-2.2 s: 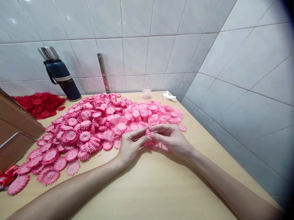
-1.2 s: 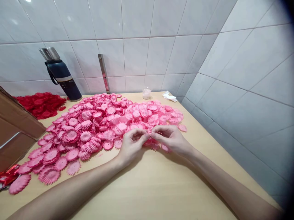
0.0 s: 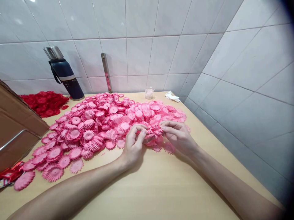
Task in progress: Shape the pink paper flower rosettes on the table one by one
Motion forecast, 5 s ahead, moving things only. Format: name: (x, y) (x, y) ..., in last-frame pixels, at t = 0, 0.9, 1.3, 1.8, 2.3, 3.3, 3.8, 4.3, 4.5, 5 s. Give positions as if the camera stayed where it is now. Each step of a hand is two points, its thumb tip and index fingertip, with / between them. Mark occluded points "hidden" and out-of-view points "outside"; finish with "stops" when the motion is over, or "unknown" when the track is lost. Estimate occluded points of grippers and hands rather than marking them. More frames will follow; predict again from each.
pink paper rosette stack: (150, 132) (149, 133) (154, 135) (156, 133) (154, 134) (149, 134) (148, 133) (154, 138) (153, 137) (152, 136)
left hand: (147, 131)/(147, 134) (147, 131)/(144, 136) (155, 133)/(153, 140) (155, 134)/(154, 137) (156, 132)/(152, 140) (152, 129)/(148, 139) (151, 129)/(151, 139) (157, 133)/(150, 143) (154, 131)/(148, 142) (156, 134)/(153, 143)
right hand: (161, 128)/(162, 129) (163, 125)/(164, 127) (156, 133)/(156, 136) (160, 130)/(160, 134) (158, 126)/(161, 122) (164, 123)/(164, 119) (150, 136)/(148, 134) unknown

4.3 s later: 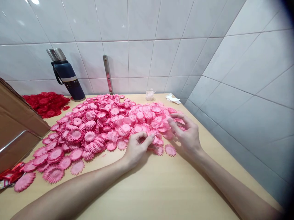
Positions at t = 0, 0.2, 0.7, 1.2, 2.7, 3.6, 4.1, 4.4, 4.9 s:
pink paper rosette stack: (156, 140) (154, 138) (153, 138) (153, 137) (155, 134) (157, 137) (155, 139) (157, 137) (153, 132)
left hand: (159, 135)/(152, 144) (156, 133)/(150, 144) (158, 136)/(155, 144) (157, 136)/(155, 143) (155, 133)/(149, 125) (157, 136)/(157, 138) (153, 133)/(151, 141) (156, 136)/(155, 136) (154, 135)/(151, 129)

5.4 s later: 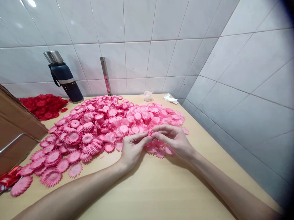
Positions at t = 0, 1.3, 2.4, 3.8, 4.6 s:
left hand: (153, 138)/(153, 132) (151, 138)/(148, 138) (150, 135)/(146, 136) (150, 136)/(148, 138) (150, 137)/(149, 140)
right hand: (155, 136)/(153, 131) (156, 136)/(159, 132) (152, 136)/(155, 134) (152, 135)/(151, 138) (156, 132)/(158, 135)

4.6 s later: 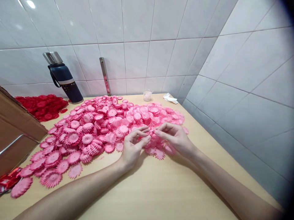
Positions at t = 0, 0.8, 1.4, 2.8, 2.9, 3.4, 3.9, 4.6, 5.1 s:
pink paper rosette stack: (152, 134) (153, 135) (151, 134) (150, 129) (149, 129) (143, 130) stops
left hand: (150, 137)/(149, 140) (152, 137)/(152, 137) (150, 136)/(150, 139) (145, 133)/(148, 136) (144, 133)/(147, 136) (139, 129)/(140, 133) (143, 128)/(142, 133) (143, 128)/(146, 132) (141, 128)/(143, 133)
right hand: (156, 132)/(158, 135) (155, 137)/(161, 137) (156, 135)/(162, 136) (159, 125)/(172, 128) (159, 124)/(171, 128) (149, 128)/(153, 128) (145, 128)/(153, 124) (146, 131)/(152, 126) (146, 130)/(153, 128)

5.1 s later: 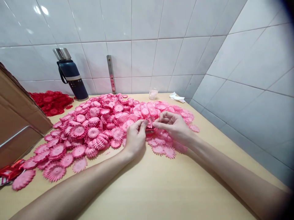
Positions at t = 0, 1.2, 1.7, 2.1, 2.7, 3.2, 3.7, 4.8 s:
pink paper rosette stack: (150, 124) (146, 121) (155, 123) (156, 125) stops
left hand: (150, 121)/(152, 128) (146, 115)/(147, 123) (155, 119)/(156, 124) (154, 122)/(157, 127) (155, 123)/(156, 128) (155, 124)/(152, 122) (158, 125)/(157, 127) (159, 126)/(158, 130)
right hand: (156, 124)/(162, 122) (160, 102)/(159, 100) (159, 123)/(161, 129) (157, 127)/(156, 127) (158, 126)/(159, 129) (159, 125)/(162, 126) (160, 126)/(166, 124) (160, 124)/(159, 126)

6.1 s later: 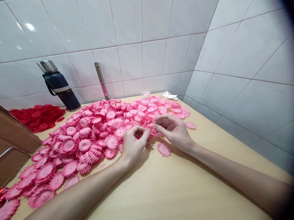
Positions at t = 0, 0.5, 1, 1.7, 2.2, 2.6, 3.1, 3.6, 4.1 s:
thin pink paper rosette: hidden hidden hidden hidden hidden hidden hidden (168, 116) (188, 130)
left hand: (151, 130)/(148, 133) (155, 131)/(154, 134) (153, 131)/(153, 132) (154, 130)/(153, 132) (156, 131)/(154, 133) (155, 132)/(154, 131) (153, 130)/(153, 131) (153, 131)/(152, 134) (152, 129)/(154, 129)
right hand: (154, 126)/(156, 121) (154, 128)/(156, 126) (153, 131)/(156, 127) (154, 128)/(157, 126) (153, 130)/(157, 127) (155, 127)/(157, 125) (153, 133)/(157, 126) (168, 111)/(175, 114) (153, 132)/(152, 130)

